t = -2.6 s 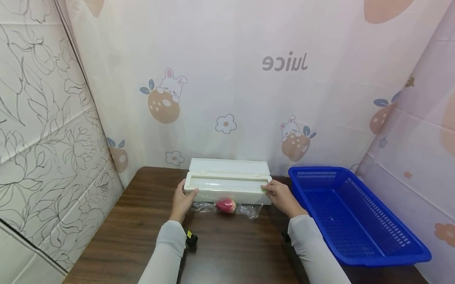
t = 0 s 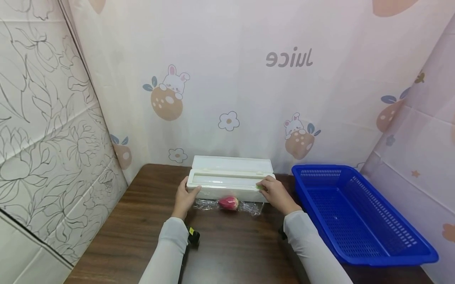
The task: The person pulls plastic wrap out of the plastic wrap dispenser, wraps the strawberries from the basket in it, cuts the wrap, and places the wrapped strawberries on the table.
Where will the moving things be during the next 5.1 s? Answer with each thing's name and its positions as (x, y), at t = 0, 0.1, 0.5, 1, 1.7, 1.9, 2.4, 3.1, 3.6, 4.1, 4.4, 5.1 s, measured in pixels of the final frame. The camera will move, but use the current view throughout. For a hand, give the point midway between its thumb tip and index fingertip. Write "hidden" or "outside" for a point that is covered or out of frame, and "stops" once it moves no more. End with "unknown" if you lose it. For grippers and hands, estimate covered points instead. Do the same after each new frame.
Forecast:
green slide cutter of the wrap dispenser: (260, 188) (260, 188) (259, 187) (257, 187) (254, 186) (254, 186) (253, 185) (251, 186) (248, 186) (246, 185) stops
right hand: (265, 189) (265, 189) (265, 189) (264, 188) (261, 188) (258, 188) (256, 188) (255, 189) (254, 187) (252, 187) (252, 187) (248, 187)

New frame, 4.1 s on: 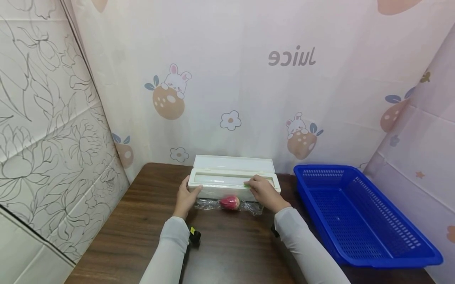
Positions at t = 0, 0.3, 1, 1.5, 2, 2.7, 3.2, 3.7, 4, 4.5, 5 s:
green slide cutter of the wrap dispenser: (247, 185) (247, 185) (246, 185) (246, 185) (245, 185) (242, 184) (241, 184) stops
right hand: (254, 187) (254, 187) (249, 187) (249, 187) (249, 187) (247, 188) (247, 187) (246, 188) stops

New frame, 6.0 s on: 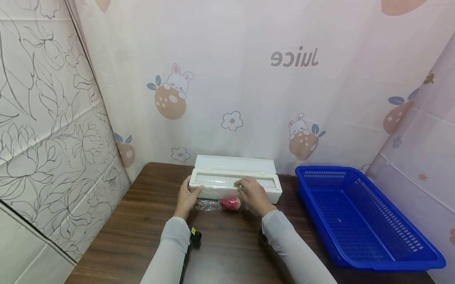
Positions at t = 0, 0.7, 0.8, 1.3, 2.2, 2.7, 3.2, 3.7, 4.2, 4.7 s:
green slide cutter of the wrap dispenser: (237, 185) (235, 185) (235, 185) (233, 185) (232, 184) (232, 185) (231, 185) (228, 184) stops
right hand: (244, 188) (243, 188) (242, 188) (241, 187) (236, 186) (237, 187) (236, 187) (234, 187) stops

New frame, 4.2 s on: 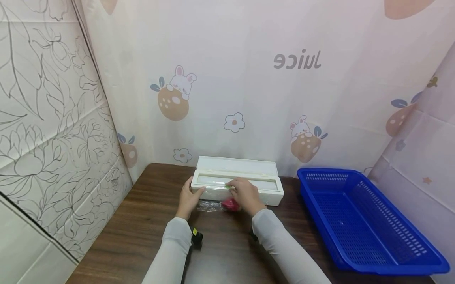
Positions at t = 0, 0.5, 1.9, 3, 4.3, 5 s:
green slide cutter of the wrap dispenser: (227, 186) (227, 185) (223, 185) (219, 185) (215, 184) (214, 185)
right hand: (235, 188) (232, 189) (229, 189) (224, 188) (222, 188) (221, 184)

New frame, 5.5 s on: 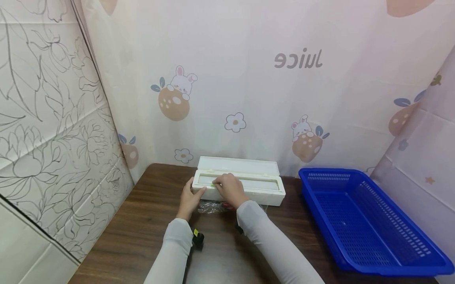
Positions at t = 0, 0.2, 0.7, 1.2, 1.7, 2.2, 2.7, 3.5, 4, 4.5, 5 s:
green slide cutter of the wrap dispenser: (213, 185) (213, 185) (210, 185) (209, 184) (206, 184) (202, 184) (200, 184) (196, 185) stops
right hand: (220, 185) (219, 185) (218, 184) (216, 184) (211, 184) (209, 184) (207, 184) (202, 184) (201, 184) (201, 183) (209, 184)

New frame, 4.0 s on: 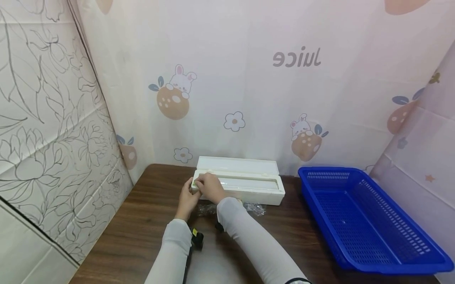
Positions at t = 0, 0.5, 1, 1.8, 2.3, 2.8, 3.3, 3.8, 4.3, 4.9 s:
red strawberry: (228, 206) (228, 206) (228, 206) (228, 206) (228, 206) (228, 206) (232, 208) (232, 208) (231, 209) (233, 216)
clear plastic wrap sheet: (210, 210) (210, 210) (210, 210) (210, 210) (210, 210) (210, 210) (233, 205) (233, 206) (232, 205) (234, 208)
left hand: (203, 184) (203, 184) (203, 182) (204, 181) (208, 183) (227, 202) (230, 210) (234, 211) (234, 212) (236, 219)
right hand: (201, 183) (201, 183) (209, 183) (231, 182) (245, 187) (247, 201) (246, 215) (246, 213) (245, 213) (248, 220)

